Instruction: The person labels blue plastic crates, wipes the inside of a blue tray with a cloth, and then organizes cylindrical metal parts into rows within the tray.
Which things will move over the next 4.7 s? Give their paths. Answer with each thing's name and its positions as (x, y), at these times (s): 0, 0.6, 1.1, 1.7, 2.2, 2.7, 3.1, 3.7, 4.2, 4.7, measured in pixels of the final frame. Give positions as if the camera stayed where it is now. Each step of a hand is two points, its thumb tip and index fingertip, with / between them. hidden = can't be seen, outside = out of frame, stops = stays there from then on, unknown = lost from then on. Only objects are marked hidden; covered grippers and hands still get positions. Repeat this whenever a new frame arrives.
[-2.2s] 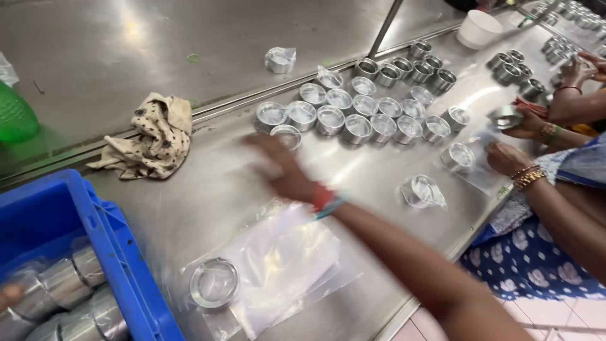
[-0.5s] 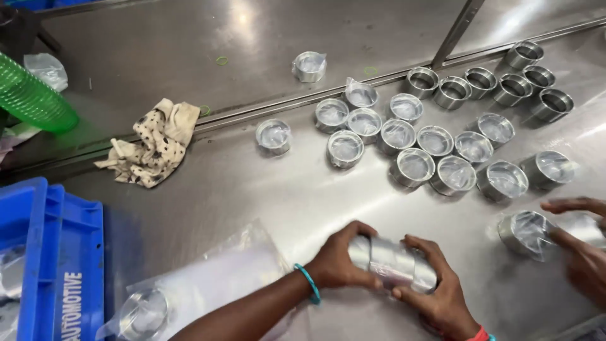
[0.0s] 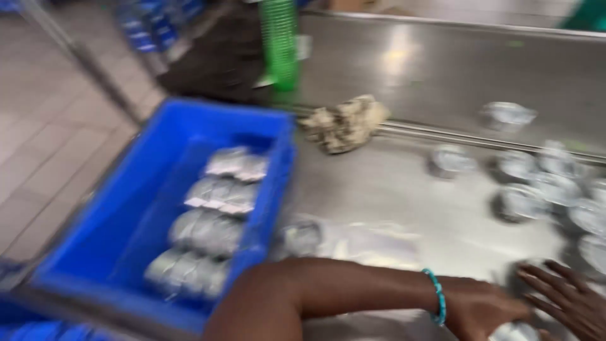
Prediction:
stack of wrapped metal rings: (516, 333) (57, 233) (108, 258) (115, 261) (83, 265) (103, 273) hidden hidden hidden hidden
left hand: outside/(507, 310) (62, 269)/(88, 205) (110, 274)/(121, 225) (115, 266)/(131, 230) (84, 281)/(88, 214) (90, 271)/(110, 242) (161, 247)/(177, 230) (352, 230)/(377, 201) (511, 235)/(542, 213) (545, 249)/(568, 227)
right hand: (535, 321)/(512, 283) (92, 272)/(112, 193) (120, 293)/(145, 250) (128, 285)/(132, 252) (113, 285)/(110, 233) (122, 270)/(142, 247) (220, 256)/(209, 228) (476, 278)/(501, 250) (556, 272)/(584, 240) outside

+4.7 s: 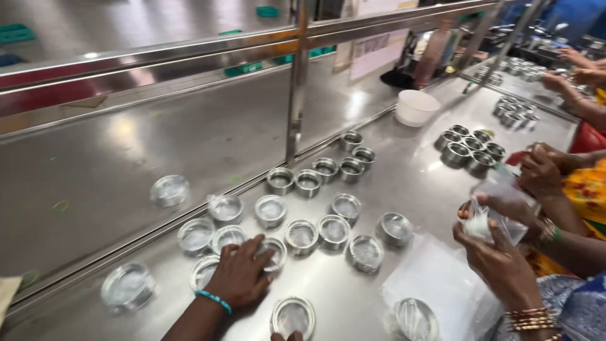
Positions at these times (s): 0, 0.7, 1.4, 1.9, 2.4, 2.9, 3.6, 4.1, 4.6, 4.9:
plastic-wrapped metal ring: (170, 191) (170, 191) (170, 191) (170, 191) (163, 183) (280, 192) (231, 261) (212, 272) (223, 271) (205, 275)
plastic-wrapped metal ring: (128, 287) (128, 287) (128, 287) (128, 287) (128, 287) (128, 287) (106, 289) (136, 313) (187, 286) (185, 280)
left hand: (263, 276)/(266, 244) (219, 266)/(223, 232) (197, 303)/(188, 258) outside/(142, 336) outside/(141, 337) outside/(138, 330) (113, 303)/(111, 270) outside/(139, 302) (181, 322)/(174, 268) (184, 313)/(180, 264)
right hand: (505, 224)/(473, 216) (255, 230)/(266, 205) (208, 313)/(219, 275) (183, 323)/(177, 310) (153, 203)/(148, 182) (262, 212)/(263, 187) (228, 278)/(220, 249) (208, 298)/(198, 266) (219, 308)/(205, 260) (204, 314)/(188, 263)

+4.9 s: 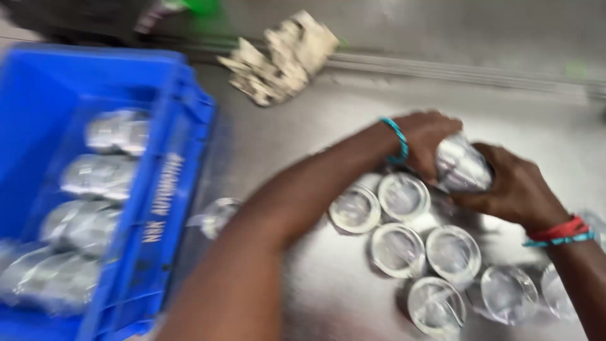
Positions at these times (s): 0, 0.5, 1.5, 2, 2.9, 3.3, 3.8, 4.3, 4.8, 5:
plastic-wrapped metal ring: (466, 167) (227, 171) (14, 210) (26, 212) hidden hidden hidden hidden hidden hidden
plastic-wrapped metal ring: (453, 156) (229, 155) (33, 197) (40, 207) hidden hidden hidden hidden hidden hidden
stack of wrapped metal rings: hidden hidden hidden hidden outside (417, 315) outside outside outside outside
left hand: (427, 182)/(455, 137) (193, 194)/(192, 120) outside/(1, 181) (34, 235)/(31, 175) (371, 307)/(439, 270) (373, 287)/(407, 235) (398, 294)/(427, 250) (366, 230)/(388, 197) outside/(352, 277) outside/(355, 298)
right hand: (451, 202)/(472, 143) (248, 212)/(244, 115) (47, 244)/(46, 190) (34, 238)/(50, 191) outside/(483, 330) (405, 338)/(422, 281) outside outside/(388, 332) outside/(429, 321) outside/(397, 313)

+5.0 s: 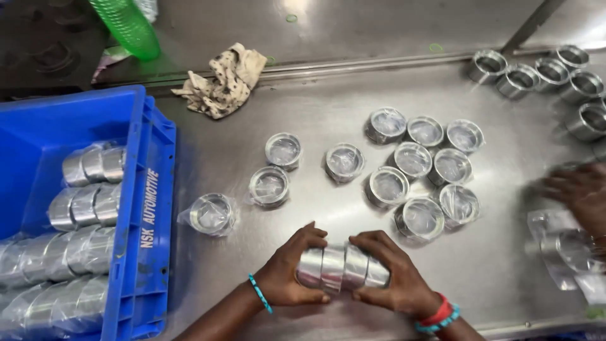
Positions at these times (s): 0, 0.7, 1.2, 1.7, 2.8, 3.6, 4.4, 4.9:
stack of wrapped metal rings: (342, 268) (267, 267) outside (6, 206) (15, 210) stops
plastic-wrapped metal ring: (212, 214) (212, 214) hidden hidden (230, 205) (292, 158) (301, 221) outside
pair of wrapped metal rings: (344, 162) (344, 162) (344, 162) (344, 162) (278, 173) (343, 199) (322, 231) outside
left hand: (328, 294)/(324, 238) (234, 284)/(248, 238) outside (21, 233)/(17, 173) (219, 232)/(228, 185) (292, 177)/(291, 149) (273, 244)/(298, 194) outside
right hand: (358, 293)/(357, 238) (309, 253)/(304, 224) outside (53, 227)/(39, 179) (277, 200)/(266, 163) (336, 230)/(327, 192) (307, 251)/(312, 189) (16, 181)/outside

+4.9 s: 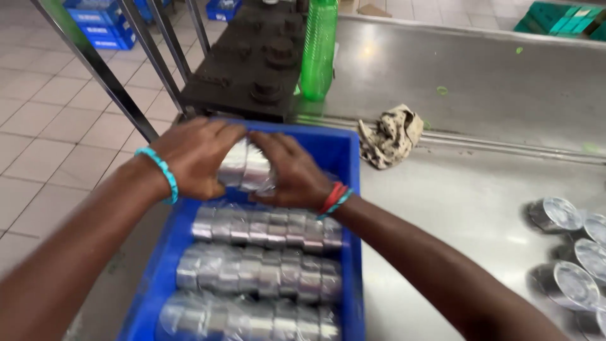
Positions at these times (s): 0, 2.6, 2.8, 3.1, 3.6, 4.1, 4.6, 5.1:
plastic-wrapped metal ring: (234, 163) (206, 175) stops
pair of wrapped metal rings: (259, 169) (239, 178) stops
pair of wrapped metal rings: hidden outside outside (588, 280) outside (527, 274) (549, 291) (556, 307)
plastic-wrapped metal ring: (571, 286) (571, 286) (571, 286) (511, 295) (509, 340) (479, 262) (477, 285) (468, 280)
plastic-wrapped metal ring: (591, 259) (591, 259) (591, 259) (520, 258) (476, 262) (485, 275) (496, 289) (468, 279)
plastic-wrapped metal ring: outside outside (590, 321) outside outside stops
right hand: (260, 198)/(261, 134) (590, 270)/(603, 254) (568, 277)/(590, 260) (523, 306)/(534, 275) outside/(530, 312) (499, 284)/(493, 249) (518, 299)/(525, 259) (522, 317)/(511, 259)

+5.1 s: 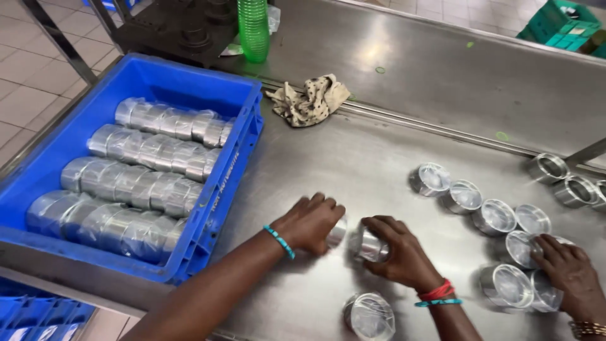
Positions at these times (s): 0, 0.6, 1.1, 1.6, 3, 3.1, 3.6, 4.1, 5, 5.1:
pair of wrapped metal rings: (371, 243) (390, 236) (388, 216) (227, 78) (214, 109) (208, 108) stops
plastic-wrapped metal ring: (335, 230) (267, 233) (265, 232) (265, 232) (265, 232) (265, 232) (265, 232) (268, 193) (197, 96) (195, 102)
plastic-wrapped metal ring: (338, 231) (324, 223) (324, 223) (324, 223) (324, 223) (321, 223) (307, 223) (273, 186) (199, 92) (198, 98)
left hand: (332, 254)/(344, 220) (268, 262)/(285, 199) (227, 188)/(236, 135) (215, 143)/(215, 131) (212, 126)/(229, 105) (211, 120)/(223, 103) (238, 199)/(261, 158) (229, 178)/(243, 163) (184, 127)/(185, 91) (180, 125)/(182, 93)
right hand: (368, 263)/(369, 212) (385, 269)/(377, 209) (379, 226)/(400, 201) (220, 87)/(249, 62) (224, 125)/(228, 127) (233, 138)/(213, 110) (273, 230)/(300, 200) (248, 198)/(270, 168) (200, 126)/(184, 96) (194, 122)/(176, 99)

